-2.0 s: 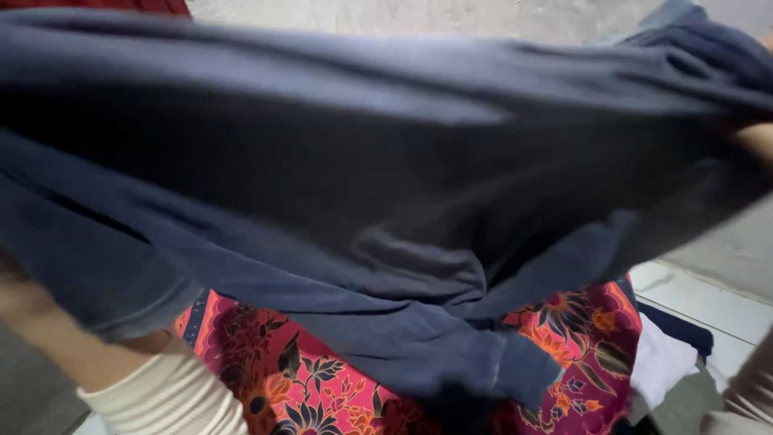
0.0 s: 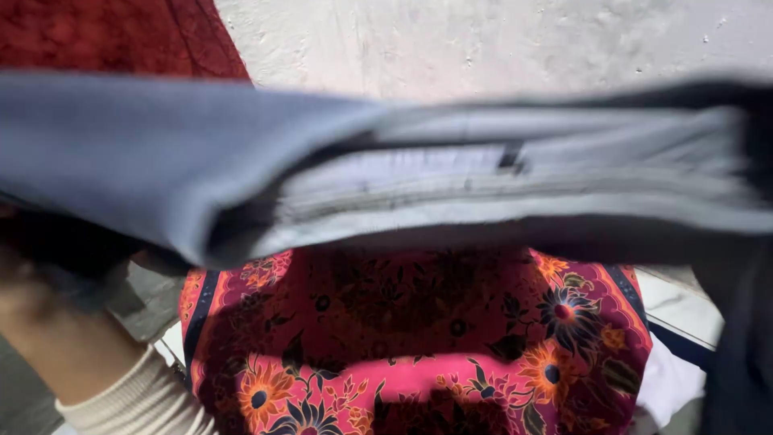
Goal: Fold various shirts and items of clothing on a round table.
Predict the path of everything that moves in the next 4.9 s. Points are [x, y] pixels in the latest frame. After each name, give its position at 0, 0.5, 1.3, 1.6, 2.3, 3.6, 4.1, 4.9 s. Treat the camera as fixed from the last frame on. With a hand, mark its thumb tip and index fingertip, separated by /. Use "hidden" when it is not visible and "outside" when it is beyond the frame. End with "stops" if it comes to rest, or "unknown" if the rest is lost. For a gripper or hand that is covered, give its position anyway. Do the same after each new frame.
dark navy graphic T-shirt: hidden [450, 205] [431, 254] [427, 263] [421, 272] [417, 282] [411, 278] [397, 351]

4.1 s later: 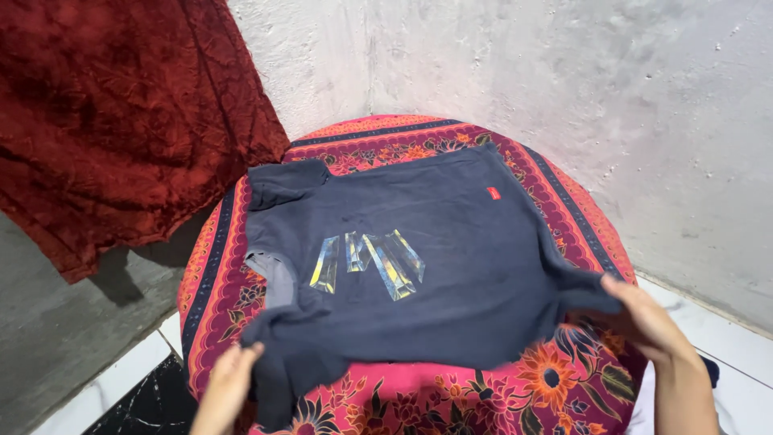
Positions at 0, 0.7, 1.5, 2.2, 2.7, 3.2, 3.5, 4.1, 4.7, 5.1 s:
dark navy graphic T-shirt: [411, 268] [395, 339] [387, 115] [408, 284] [409, 292] [410, 294] [413, 290] [411, 291] [410, 300] [411, 299]
left hand: [263, 344]/[270, 345] [65, 346]/[73, 325] [94, 89]/[90, 47] [235, 386]/[233, 389] [205, 358]/[188, 366] [291, 189]/[296, 181] [294, 189]/[291, 171] [284, 184]/[281, 181] [286, 230]/[274, 202] [259, 200]/[258, 192]
right hand: [606, 277]/[584, 290] [766, 258]/[724, 261] unknown

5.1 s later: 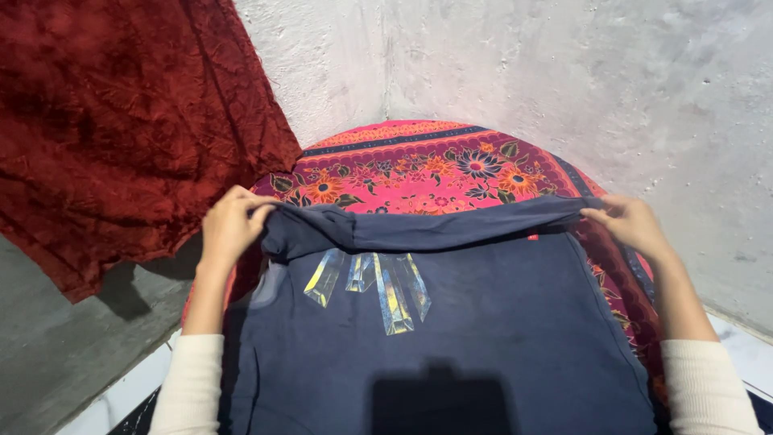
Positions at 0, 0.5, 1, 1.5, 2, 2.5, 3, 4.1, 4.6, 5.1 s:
dark navy graphic T-shirt: [432, 318] [428, 308] [425, 300] stops
left hand: [275, 212]/[274, 203] [260, 153]/[266, 156] [338, 186]/[327, 160] [387, 207]/[372, 184] [303, 211]/[289, 197] [371, 215]/[354, 193] [359, 235]/[340, 215] [263, 246]/[256, 250] [256, 247]/[242, 252] [313, 243]/[300, 219]
right hand: [584, 214]/[584, 206] [578, 160]/[583, 169] [489, 183]/[493, 164] [407, 207]/[413, 188] [524, 205]/[536, 187] [434, 213]/[443, 193] [445, 232]/[454, 211] [567, 233]/[577, 239] [568, 232]/[580, 238] [510, 239]/[523, 217]

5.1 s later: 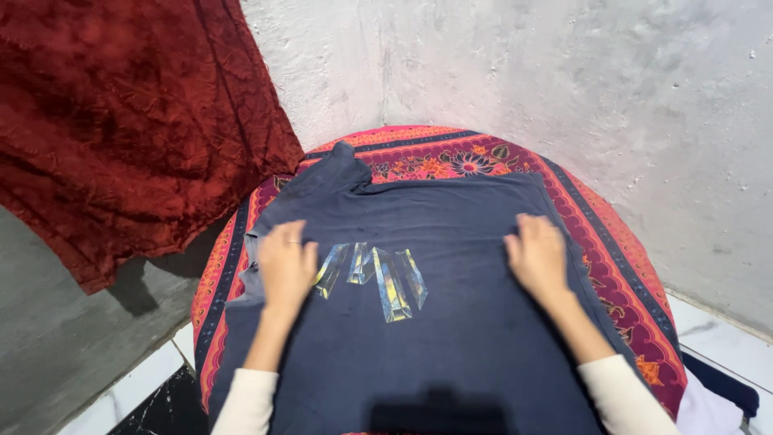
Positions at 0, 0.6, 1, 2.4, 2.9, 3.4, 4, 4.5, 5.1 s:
dark navy graphic T-shirt: [425, 300] [425, 300] [425, 300] [425, 300] [425, 300] [416, 305] [416, 261] stops
left hand: [314, 246]/[301, 223] [383, 288]/[375, 260] [300, 297]/[287, 271] outside/[221, 413] unknown
right hand: [508, 240]/[521, 219] [437, 291]/[442, 258] [519, 277]/[532, 248] [604, 422]/[608, 375] [636, 434]/[615, 407] [650, 404]/[645, 389] [571, 264]/[571, 262] [561, 266]/[564, 262] [559, 267]/[562, 263]

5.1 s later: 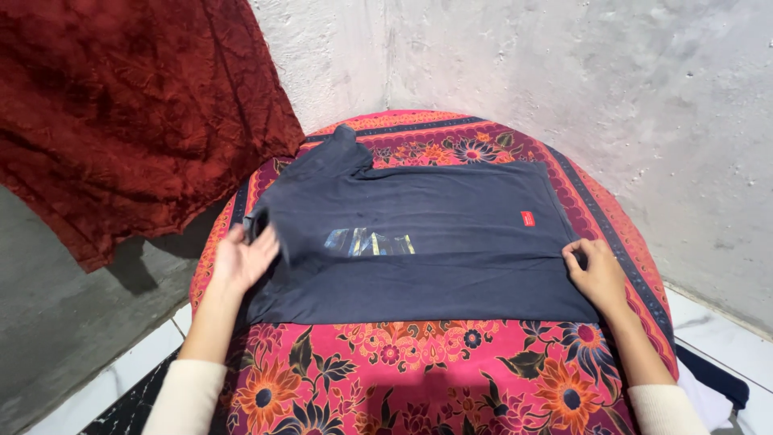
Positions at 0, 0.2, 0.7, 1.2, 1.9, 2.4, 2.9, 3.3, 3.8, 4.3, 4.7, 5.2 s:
left hand: [251, 222]/[271, 220] [188, 221]/[227, 202] [379, 276]/[365, 247] [398, 284]/[392, 250] [294, 275]/[280, 250] [383, 273]/[364, 240] [334, 243]/[325, 220] [291, 236]/[278, 216] [397, 232]/[384, 206] [335, 209]/[324, 189] [304, 206]/[293, 187] [305, 195]/[290, 178]
right hand: [565, 253]/[567, 250] [563, 253]/[566, 250] [449, 263]/[452, 234] [403, 285]/[403, 252] [554, 277]/[563, 248] [427, 278]/[430, 244] [464, 252]/[475, 223] [539, 244]/[557, 221] [433, 237]/[442, 209] [467, 207]/[478, 184] [522, 202]/[536, 180] [523, 192]/[533, 173]

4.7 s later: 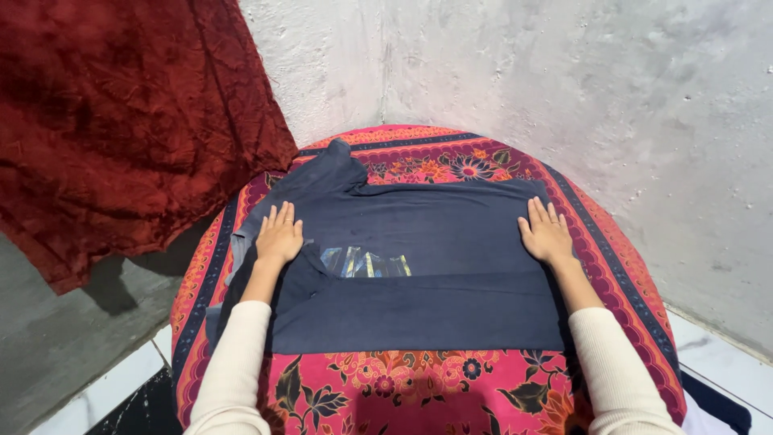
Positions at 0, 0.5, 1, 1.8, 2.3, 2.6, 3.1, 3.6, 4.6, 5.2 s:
dark navy graphic T-shirt: [413, 266] [413, 266] [419, 272] [421, 280] [411, 300] stops
left hand: [300, 220]/[289, 201] [301, 209]/[286, 192] [290, 198]/[284, 186] [268, 202]/[269, 199] [246, 280]/[245, 275] [249, 277]/[245, 268] [231, 271]/[232, 265] [241, 274]/[236, 273] [233, 278]/[232, 269] [250, 283]/[223, 284]
right hand: [519, 218]/[533, 196] [520, 209]/[529, 189] [528, 212]/[524, 182] [559, 221]/[565, 209] [564, 278]/[562, 259] [563, 277]/[560, 261] [578, 270]/[575, 263] [585, 266]/[582, 261] [591, 265]/[580, 257] [564, 269]/[587, 277]

